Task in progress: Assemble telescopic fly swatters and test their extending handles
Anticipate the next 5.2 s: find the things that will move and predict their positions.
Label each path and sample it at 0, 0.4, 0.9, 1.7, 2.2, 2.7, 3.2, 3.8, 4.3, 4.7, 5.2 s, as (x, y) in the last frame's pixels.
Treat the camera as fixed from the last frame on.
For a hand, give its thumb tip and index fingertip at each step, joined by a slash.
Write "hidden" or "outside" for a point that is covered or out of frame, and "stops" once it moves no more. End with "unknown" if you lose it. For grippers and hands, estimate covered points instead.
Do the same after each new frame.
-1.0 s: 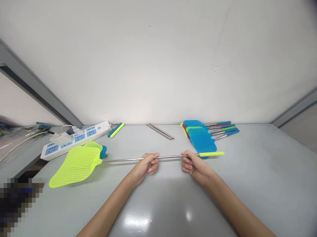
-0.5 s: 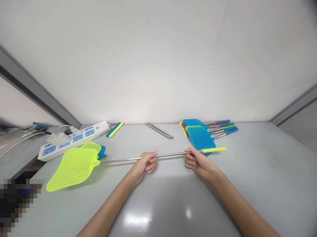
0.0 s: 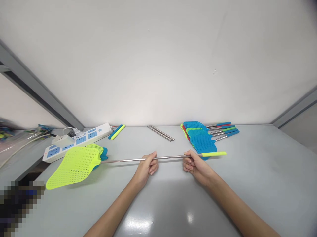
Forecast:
lime green telescopic fly swatter: (139, 159) (135, 159) (132, 162) (139, 157) (133, 159) (134, 159) (132, 160) (132, 160) (123, 168) (124, 175) (125, 184)
left hand: (156, 152)/(149, 166) (160, 154)/(154, 169) (164, 159)/(158, 171) (165, 157)/(164, 175) (164, 159)/(160, 176) (164, 159)/(168, 176) (165, 163)/(163, 176) (168, 167)/(173, 169) (169, 169)/(176, 166) (170, 168)/(168, 180) (173, 169)/(176, 184)
right hand: (185, 153)/(192, 160) (184, 153)/(190, 164) (182, 155)/(189, 165) (180, 155)/(185, 167) (181, 156)/(187, 167) (180, 156)/(186, 168) (181, 156)/(187, 168) (181, 156)/(186, 168) (179, 158)/(186, 171) (175, 163)/(182, 176) (173, 167)/(178, 182)

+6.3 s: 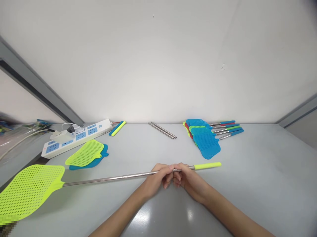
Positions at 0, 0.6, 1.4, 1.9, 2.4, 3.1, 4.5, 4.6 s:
lime green telescopic fly swatter: (125, 176) (122, 170) (118, 159) (123, 155) stops
left hand: (173, 166)/(174, 186) (172, 163)/(161, 176) (158, 154)/(144, 165) (155, 151)/(140, 161) (153, 151)/(138, 160) (152, 150)/(137, 160) stops
right hand: (176, 166)/(182, 179) (178, 165)/(184, 171) (188, 153)/(199, 161) (193, 149)/(202, 155) (196, 148)/(204, 153) (199, 147)/(207, 152) (200, 145)/(209, 152) (200, 145)/(210, 152)

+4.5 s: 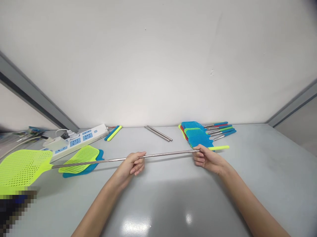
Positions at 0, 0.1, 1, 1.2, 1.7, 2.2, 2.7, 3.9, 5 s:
lime green telescopic fly swatter: (117, 159) (118, 159) (119, 155) (119, 155) (120, 155) (121, 155) (122, 155) (140, 161) (146, 166)
left hand: (146, 153)/(131, 164) (146, 152)/(131, 164) (138, 150)/(126, 160) (137, 150)/(125, 160) (137, 150)/(124, 161) (137, 150)/(124, 161) (136, 150)/(123, 161) (151, 155)/(140, 168) (157, 159)/(147, 173)
right hand: (194, 147)/(203, 153) (195, 147)/(204, 153) (199, 145)/(209, 151) (200, 145)/(209, 151) (200, 145)/(209, 151) (202, 144)/(210, 150) (204, 144)/(212, 150) (189, 150)/(191, 158) (180, 156)/(176, 167)

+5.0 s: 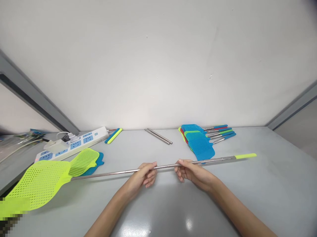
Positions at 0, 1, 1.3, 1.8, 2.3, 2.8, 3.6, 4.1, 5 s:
lime green telescopic fly swatter: (147, 169) (168, 157) (174, 163) (184, 166) (187, 170) (185, 172) (189, 174) (192, 176) (194, 179)
left hand: (157, 162)/(147, 177) (140, 153)/(138, 166) (152, 159)/(151, 175) (159, 163)/(161, 178) (163, 168)/(160, 185) (163, 171)/(167, 193) (164, 171)/(165, 193) (166, 176)/(168, 197) (166, 175)/(163, 193)
right hand: (181, 160)/(176, 171) (197, 150)/(201, 159) (187, 156)/(190, 167) (182, 161)/(184, 171) (177, 165)/(176, 183) (179, 162)/(180, 188) (177, 167)/(179, 197) (177, 170)/(179, 199) (171, 173)/(181, 194)

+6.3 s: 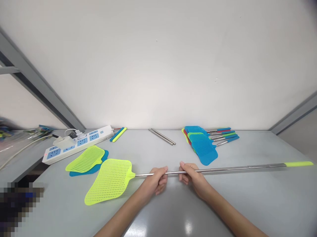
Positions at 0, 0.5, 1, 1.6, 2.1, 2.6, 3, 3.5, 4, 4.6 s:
lime green telescopic fly swatter: (197, 171) (195, 170) (202, 166) (202, 172) (202, 173) (202, 174) (202, 174) (205, 175) (203, 172) (202, 166)
left hand: (169, 167)/(160, 183) (162, 162)/(156, 181) (152, 157)/(149, 174) (159, 165)/(155, 186) (161, 168)/(157, 190) (163, 171)/(166, 192) (167, 169)/(180, 184) (168, 169)/(180, 190) (167, 169)/(177, 187) (166, 168)/(174, 184)
right hand: (182, 163)/(180, 181) (183, 160)/(186, 183) (187, 158)/(196, 181) (186, 163)/(188, 193) (185, 164)/(182, 195) (184, 165)/(179, 195) (181, 167)/(182, 190) (181, 168)/(181, 193) (180, 167)/(180, 190) (184, 159)/(188, 179)

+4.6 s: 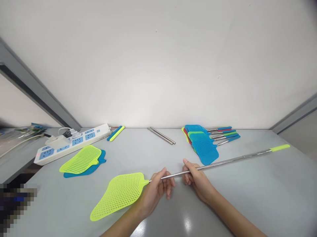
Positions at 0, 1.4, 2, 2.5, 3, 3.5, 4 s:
lime green telescopic fly swatter: (203, 168) (206, 167) (209, 173) (209, 174) (209, 174) (206, 174) (206, 175)
left hand: (166, 170)/(174, 186) (168, 175)/(172, 204) (168, 175)/(170, 208) (168, 176)/(176, 206) (168, 173)/(173, 206) (168, 174)/(177, 206) (168, 174)/(180, 203)
right hand: (184, 159)/(189, 181) (191, 158)/(185, 179) (190, 164)/(184, 192) (189, 166)/(185, 196) (185, 166)/(181, 197) (183, 167)/(180, 197) (181, 169)/(179, 199)

